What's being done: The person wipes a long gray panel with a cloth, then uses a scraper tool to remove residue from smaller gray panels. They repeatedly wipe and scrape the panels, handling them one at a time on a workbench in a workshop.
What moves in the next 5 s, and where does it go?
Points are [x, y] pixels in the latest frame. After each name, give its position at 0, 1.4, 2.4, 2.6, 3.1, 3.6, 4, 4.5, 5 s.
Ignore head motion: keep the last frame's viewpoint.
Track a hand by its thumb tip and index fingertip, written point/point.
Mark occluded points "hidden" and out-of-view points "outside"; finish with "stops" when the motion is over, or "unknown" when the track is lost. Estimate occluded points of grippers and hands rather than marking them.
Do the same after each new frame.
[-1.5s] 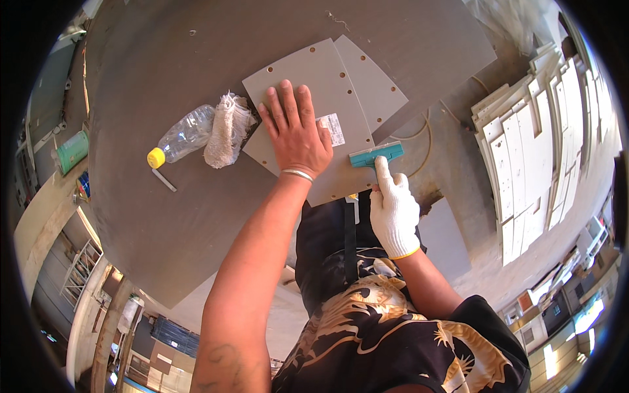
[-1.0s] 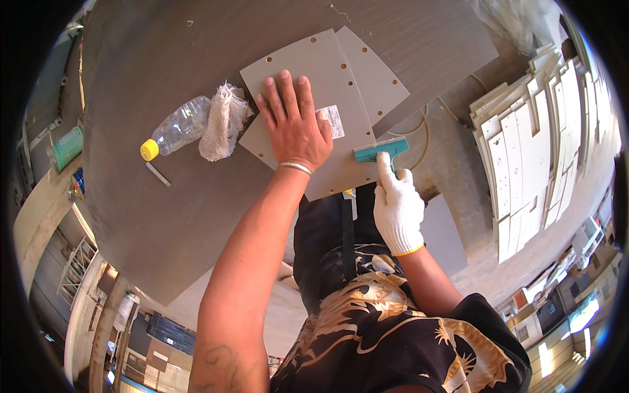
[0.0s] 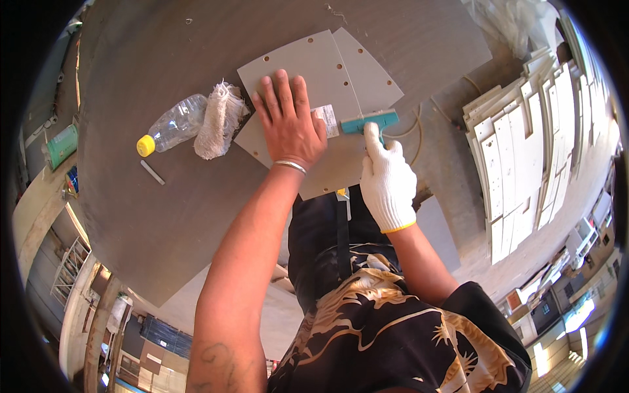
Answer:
teal scraper: [371, 126] [361, 94] [347, 55] [348, 59] [344, 52] [337, 37] outside [376, 187] [374, 182]
right hand: [369, 162]/[374, 126] [362, 122]/[360, 90] [351, 84]/[348, 58] [350, 88]/[351, 63] [350, 80]/[345, 56] [344, 63]/[338, 46] [409, 12]/outside [379, 213]/[380, 183] [371, 215]/[377, 183]

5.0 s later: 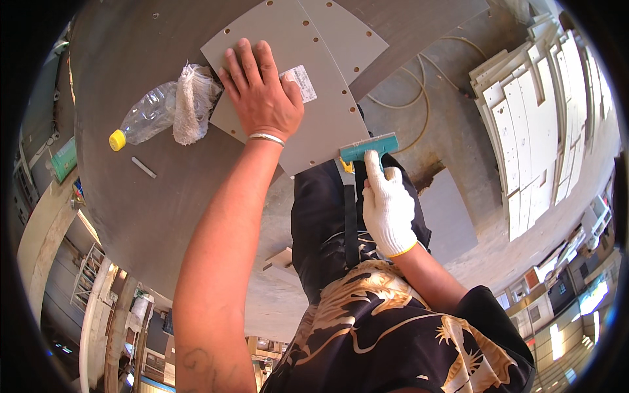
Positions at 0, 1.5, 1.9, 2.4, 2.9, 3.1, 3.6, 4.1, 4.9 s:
teal scraper: [370, 151] [418, 145] [450, 155] [445, 151] [427, 131] [425, 127] [416, 135] [406, 147] [392, 156]
small gray drilled panel: [285, 81] [283, 78] [283, 76] [288, 77] [321, 147] [319, 163] [311, 166] [301, 148] [288, 69]
right hand: [370, 190]/[372, 152] [414, 166]/[423, 141] [445, 175]/[454, 154] [442, 172]/[451, 145] [427, 153]/[433, 127] [425, 151]/[430, 122] [420, 161]/[421, 129] [409, 171]/[410, 139] [398, 177]/[399, 148]

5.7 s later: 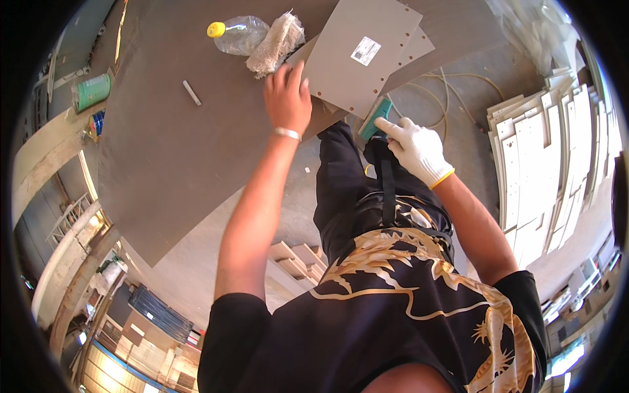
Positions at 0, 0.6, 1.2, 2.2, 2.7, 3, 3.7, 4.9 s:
teal scraper: [377, 120] [371, 116] [362, 112] [327, 97] [325, 95] [306, 104] [396, 147] [318, 73]
small gray drilled panel: [360, 53] [361, 54] [362, 53] [362, 55] [364, 54] [364, 54] [353, 51] [368, 43]
left hand: [307, 82]/[301, 63] [345, 52]/[319, 44] [344, 53]/[318, 43] [343, 51]/[317, 43] [347, 54]/[319, 46] [346, 55]/[317, 48] [296, 87]/[292, 91] [394, 108]/[392, 87]
right hand: [393, 140]/[380, 122] [386, 137]/[374, 121] [376, 132]/[368, 119] [349, 113]/[334, 103] [343, 109]/[330, 101] [327, 123]/[313, 114] [408, 167]/[399, 149] [340, 68]/[321, 69]

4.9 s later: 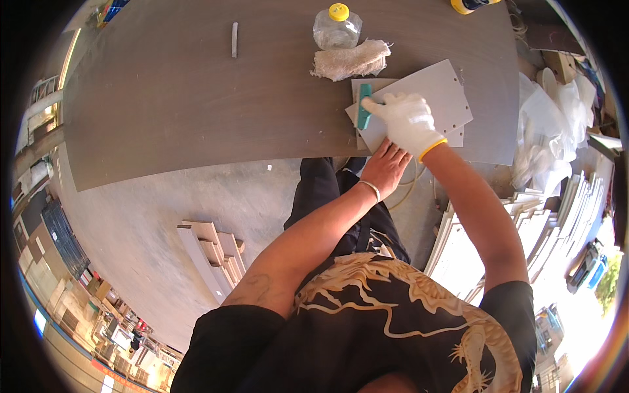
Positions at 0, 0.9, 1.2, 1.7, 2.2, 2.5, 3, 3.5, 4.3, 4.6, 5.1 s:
teal scraper: [366, 106] [354, 112] [353, 113] [448, 181] [422, 203] [414, 200] [400, 195] [410, 193] [425, 188] [403, 198] [396, 188]
small gray drilled panel: [415, 106] [414, 107] [414, 107] [409, 108] [382, 115] [372, 116] [378, 112] [394, 104] [406, 106] [411, 94] [414, 96]
left hand: [400, 168]/[408, 150] [404, 161]/[410, 146] [401, 161]/[408, 141] [388, 150]/[393, 125] [339, 117]/[333, 118] [330, 110]/[326, 118] [327, 101]/[317, 118] [350, 107]/[344, 94] [362, 138]/[383, 120] [373, 128]/[389, 108] [383, 141]/[401, 107]
right hand: [388, 116]/[371, 105] [372, 121]/[355, 107] [371, 128]/[355, 113] [439, 200]/[454, 180] [414, 220]/[430, 204] [407, 218]/[421, 201] [396, 215]/[407, 195] [402, 211]/[419, 193] [415, 204]/[427, 191] [393, 214]/[406, 200] [384, 205]/[401, 189]

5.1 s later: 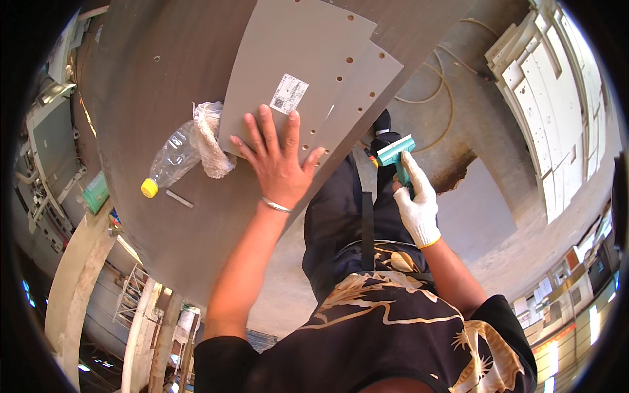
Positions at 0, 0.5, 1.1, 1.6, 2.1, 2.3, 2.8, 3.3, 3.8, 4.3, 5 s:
teal scraper: [398, 155] [389, 141] [394, 71] [391, 59] [406, 27] [451, 30] [398, 36] outside outside outside outside
small gray drilled panel: [292, 77] [280, 81] [282, 81] [283, 81] [283, 82] [292, 91] [321, 119] [316, 116] [324, 116] [314, 106] [307, 94]
small gray drilled panel: [358, 90] [353, 75] [353, 79] [354, 79] [354, 79] [360, 80] [309, 38] [301, 60] [301, 60] [301, 60] hidden
off-white cloth rag: [212, 139] [212, 139] [212, 139] [212, 139] [212, 139] [212, 139] [212, 139] [212, 139] [212, 139] [212, 139] [216, 152]
left hand: [325, 147]/[293, 109] [340, 141]/[297, 110] [341, 144]/[302, 113] unknown
right hand: [400, 186]/[404, 152] [387, 175]/[392, 142] [392, 103]/[393, 73] [388, 91]/[386, 65] [407, 50]/[403, 29] [449, 51]/[449, 30] [415, 67]/[401, 42] [370, 17]/outside [393, 16]/outside outside [290, 156]/[264, 139]

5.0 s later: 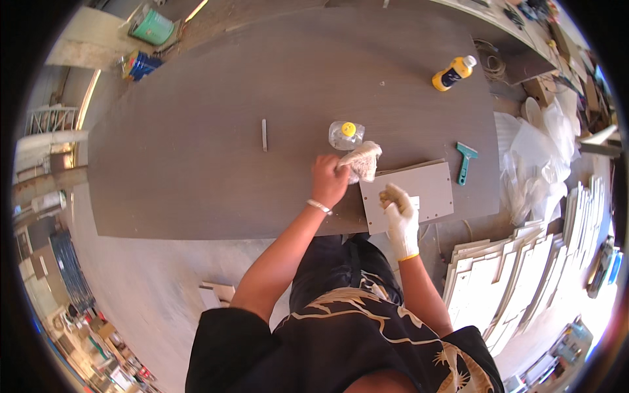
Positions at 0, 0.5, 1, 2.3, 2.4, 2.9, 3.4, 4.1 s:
off-white cloth rag: [361, 161] [374, 227] [405, 246] [392, 224] [394, 227] [400, 246] [406, 222] [415, 206]
clear plastic bottle with yellow cap: [346, 135] [346, 135] [346, 135] [346, 135] [346, 135] [346, 131] [406, 151] [390, 158]
left hand: [345, 169]/[342, 163] [355, 216]/[363, 207] [344, 255]/[350, 240] [370, 233]/[372, 218] [366, 227]/[365, 217] [343, 139]/[341, 108] [400, 159]/[409, 156] [376, 152]/[387, 144]
right hand: [391, 206]/[388, 187] [355, 268]/[377, 220] [424, 254]/[413, 222] [403, 239]/[412, 217] [406, 240]/[414, 221] [410, 256]/[418, 235] [412, 231]/[410, 218] [426, 219]/[414, 191]

